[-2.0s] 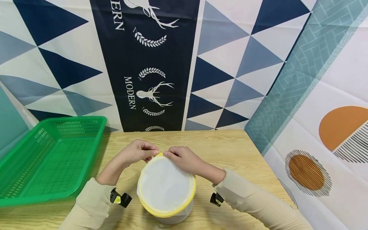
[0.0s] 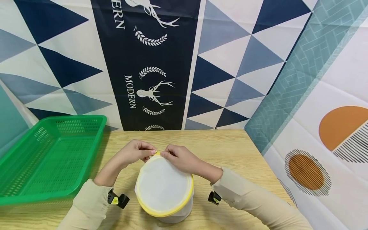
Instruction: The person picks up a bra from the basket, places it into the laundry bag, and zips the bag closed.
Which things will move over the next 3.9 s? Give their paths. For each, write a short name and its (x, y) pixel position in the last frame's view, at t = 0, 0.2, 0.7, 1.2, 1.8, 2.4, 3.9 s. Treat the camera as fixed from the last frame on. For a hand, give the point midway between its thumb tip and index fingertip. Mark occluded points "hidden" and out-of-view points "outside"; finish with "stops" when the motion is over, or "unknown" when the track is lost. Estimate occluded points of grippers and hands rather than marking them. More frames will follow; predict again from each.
white mesh laundry bag with yellow trim: (164, 187) (165, 187) (166, 186) (165, 187) (165, 188) (166, 187) (172, 184)
left hand: (162, 152) (162, 153) (160, 152) (162, 152) (162, 153) (160, 154) (156, 163)
right hand: (169, 157) (169, 157) (171, 157) (166, 155) (167, 156) (169, 157) (178, 150)

